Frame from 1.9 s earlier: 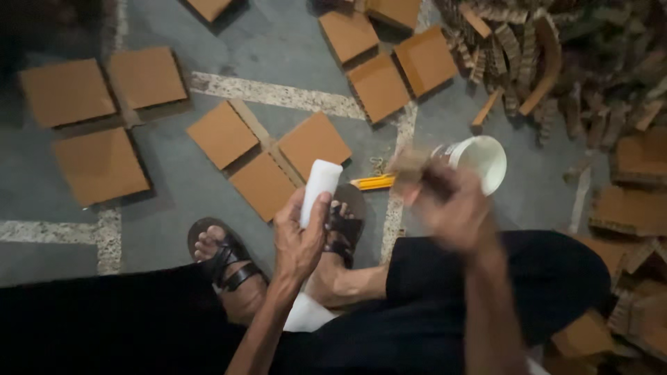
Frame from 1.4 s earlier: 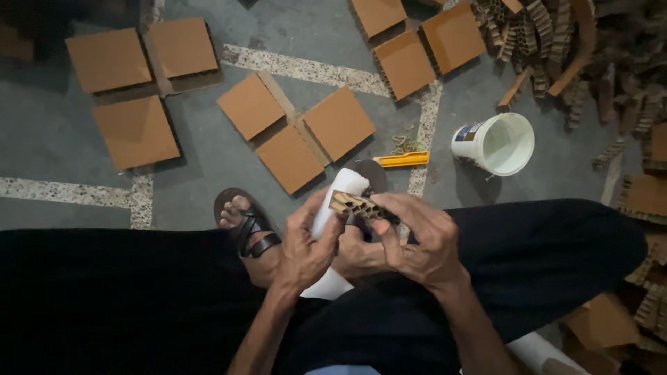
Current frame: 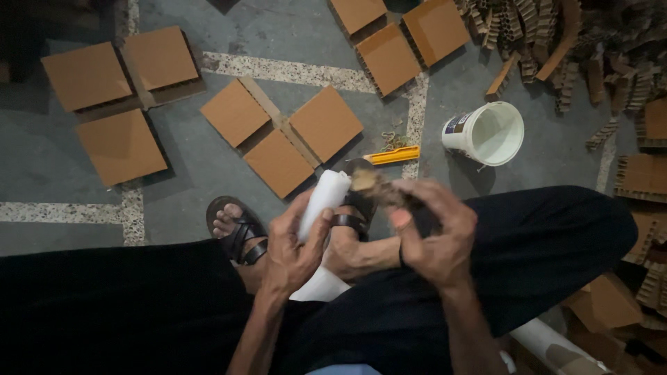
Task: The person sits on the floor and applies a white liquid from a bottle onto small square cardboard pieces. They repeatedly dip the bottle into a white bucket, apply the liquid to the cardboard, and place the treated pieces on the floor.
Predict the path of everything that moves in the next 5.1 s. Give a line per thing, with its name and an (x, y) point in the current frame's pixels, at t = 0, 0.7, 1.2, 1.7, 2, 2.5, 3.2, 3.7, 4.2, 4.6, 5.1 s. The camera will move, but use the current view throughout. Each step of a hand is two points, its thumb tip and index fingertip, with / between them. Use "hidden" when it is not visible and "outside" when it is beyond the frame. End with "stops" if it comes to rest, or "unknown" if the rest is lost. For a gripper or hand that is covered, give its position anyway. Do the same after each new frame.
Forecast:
white foam applicator block: (324, 205) (330, 208) (309, 206) (327, 217) (337, 219) (337, 209) (335, 199) (313, 185) (336, 182) (417, 141) (484, 127)
small honeycomb cardboard strip: (379, 187) (401, 165) (419, 190) (412, 179) (370, 178) (368, 174) (364, 194) hidden hidden hidden hidden
three-panel honeycomb cardboard piece: (281, 130) (281, 130) (281, 130) (281, 130) (281, 130) (281, 130) (281, 130) (281, 130) (281, 130) (281, 130) (284, 112)
left hand: (329, 209)/(329, 189) (330, 219)/(326, 187) (314, 212)/(308, 204) (335, 236)/(337, 209) (329, 232)/(348, 222) (339, 222)/(351, 208) (336, 211)/(331, 194) (312, 193)/(330, 183) (320, 190)/(343, 190) (287, 161)/(232, 171) (266, 149)/(237, 154)
right hand: (396, 208)/(398, 185) (403, 187)/(417, 163) (440, 201)/(406, 186) (414, 197)/(413, 173) (387, 203)/(396, 173) (372, 199)/(384, 174) (374, 214)/(378, 186) (476, 156)/(499, 125) (353, 206)/(363, 183) (437, 154)/(448, 133) (496, 135)/(496, 127)

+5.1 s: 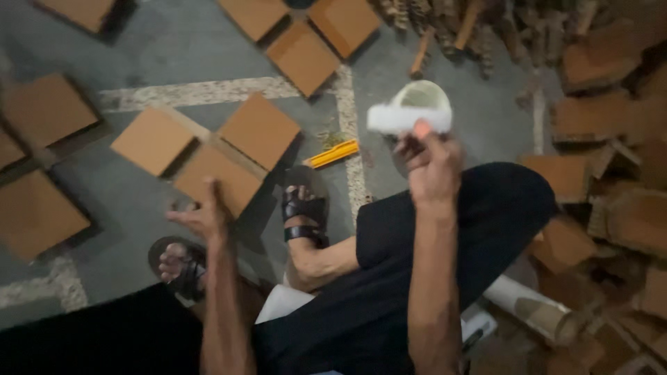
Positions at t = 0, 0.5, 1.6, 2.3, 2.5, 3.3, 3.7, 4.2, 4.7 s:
white foam applicator block: (410, 119) (425, 116) (370, 164) (330, 205) (299, 154) (329, 240) (317, 196) (486, 109) (424, 110)
three-panel honeycomb cardboard piece: (207, 146) (208, 129) (181, 213) (145, 233) (153, 230) (153, 225) (150, 227) (225, 181) (265, 170)
left hand: (208, 182)/(180, 192) (163, 172)/(151, 155) (216, 202)/(180, 171) (193, 211)/(160, 179) (191, 213)/(159, 180) (190, 209)/(168, 176) (188, 211)/(164, 175) (181, 201)/(166, 160) (159, 184)/(168, 163)
right hand: (421, 125)/(421, 116) (422, 123)/(436, 120) (385, 167)/(378, 152) (318, 213)/(326, 195) (294, 171)/(294, 164) (322, 243)/(325, 222) (313, 210)/(307, 198) (470, 118)/(479, 108) (413, 117)/(428, 115)

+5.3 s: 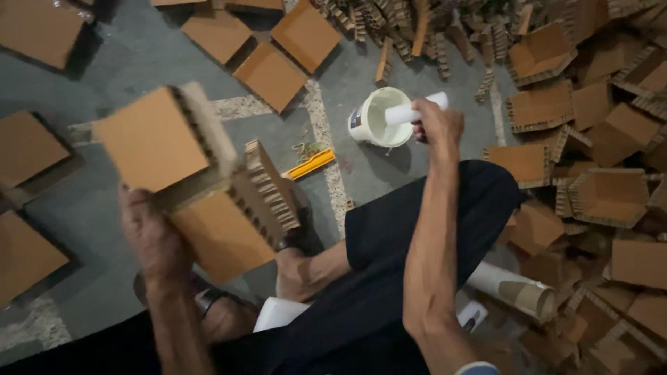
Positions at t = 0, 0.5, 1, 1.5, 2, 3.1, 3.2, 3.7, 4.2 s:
white foam applicator block: (416, 108) (287, 186) (265, 149) (272, 108) (274, 105) (388, 114) (406, 106) (399, 126) (297, 181)
three-panel honeycomb cardboard piece: (208, 184) (225, 198) (230, 207) (243, 212) (239, 214) (236, 208) (232, 204) (235, 207) (238, 221)
left hand: (142, 189)/(141, 165) (184, 197)/(175, 175) (192, 205)/(170, 179) (207, 204)/(193, 179) (201, 206)/(194, 183) (185, 197)/(192, 189) (184, 197)/(188, 187) (188, 194)/(180, 175) (198, 205)/(175, 177)
right hand: (417, 101)/(416, 110) (284, 191)/(290, 166) (261, 158)/(261, 140) (267, 123)/(275, 111) (270, 121)/(276, 107) (389, 115)/(398, 110) (401, 109)/(412, 106) (398, 117)/(403, 127) (293, 184)/(300, 160)

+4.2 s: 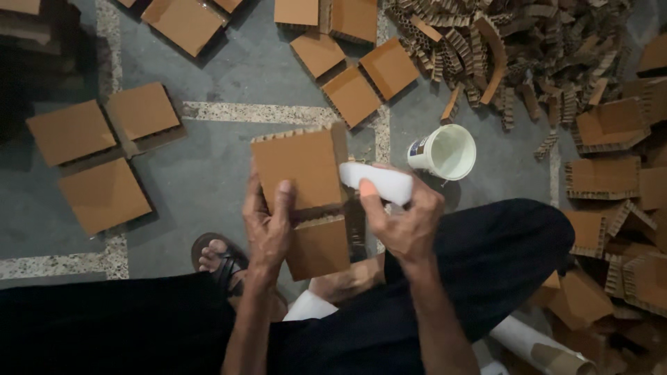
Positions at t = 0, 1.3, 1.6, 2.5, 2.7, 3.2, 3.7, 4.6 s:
white foam applicator block: (375, 182) (365, 158) (384, 207) (462, 145) (464, 145) (474, 146) (450, 147) (369, 173)
three-panel honeycomb cardboard piece: (311, 206) (297, 200) (289, 196) (256, 156) (260, 143) (275, 140) (274, 144) (304, 151)
left hand: (283, 183)/(268, 155) (266, 182)/(261, 163) (254, 180)/(254, 164) (209, 178)/(222, 152) (227, 177)/(236, 153) (246, 172)/(255, 144) (250, 175)/(259, 150) (289, 185)/(298, 171)
right hand: (372, 184)/(381, 165) (358, 170)/(368, 150) (371, 210)/(375, 191) (456, 151)/(469, 151) (461, 149)/(470, 155) (476, 140)/(478, 151) (451, 144)/(450, 150) (360, 177)/(370, 166)

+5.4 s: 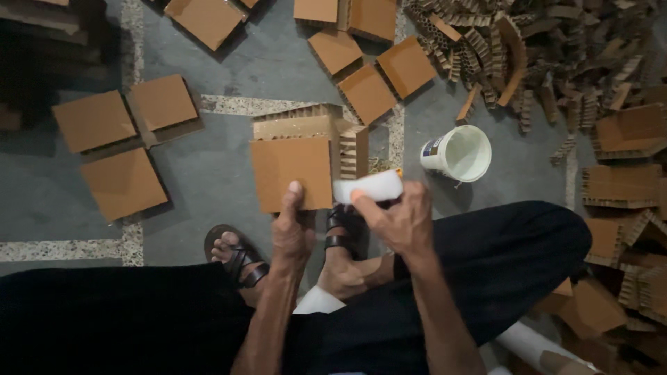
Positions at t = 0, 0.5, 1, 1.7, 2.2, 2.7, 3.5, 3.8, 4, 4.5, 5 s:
white foam applicator block: (368, 189) (358, 191) (350, 188) (375, 181) (472, 152) (463, 152) (504, 138) (478, 142) (384, 140) (266, 150) (287, 176)
three-panel honeycomb cardboard piece: (311, 154) (296, 147) (290, 145) (286, 142) (261, 126) (260, 153) (272, 145) (268, 141) (261, 142) (252, 145) (250, 147)
left hand: (294, 184)/(302, 169) (282, 182)/(292, 162) (273, 180)/(283, 160) (261, 178)/(280, 157) (240, 168)/(250, 155) (245, 195)/(217, 204) (261, 189)/(243, 198) (261, 189)/(245, 198) (255, 188)/(240, 198) (251, 186)/(234, 196) (251, 187)/(234, 196)
right hand: (358, 196)/(357, 191) (348, 197)/(357, 185) (341, 191)/(348, 181) (356, 191)/(362, 179) (459, 161)/(466, 156) (461, 153)/(471, 146) (507, 134)/(512, 145) (485, 141)/(475, 138) (396, 143)/(389, 137) (258, 153)/(265, 143) (281, 180)/(288, 175)

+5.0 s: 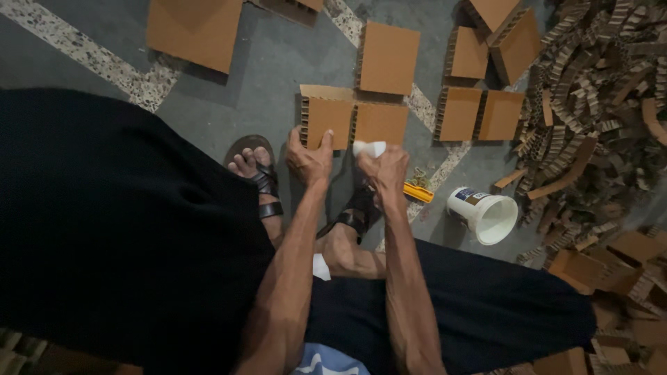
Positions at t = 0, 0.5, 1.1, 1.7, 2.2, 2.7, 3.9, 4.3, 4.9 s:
white foam applicator block: (369, 150) (378, 114) (382, 100) (375, 24) (364, 90) (399, 129) (372, 142) (377, 93) (378, 100)
three-panel honeycomb cardboard piece: (357, 98) (357, 95) (349, 102) (350, 95) (351, 98) (358, 84) stops
left hand: (328, 133)/(304, 129) (328, 131)/(301, 126) (325, 136)/(298, 116) (326, 134)/(298, 109) (325, 132)/(298, 105) (336, 52)/(353, 13) (333, 146)/(340, 134) stops
right hand: (362, 150)/(369, 150) (369, 115)/(380, 111) (373, 100)/(381, 98) (369, 20)/(375, 20) (361, 94)/(366, 91) (393, 127)/(402, 125) (367, 141)/(377, 139) (370, 95)/(378, 88) (372, 103)/(380, 96)

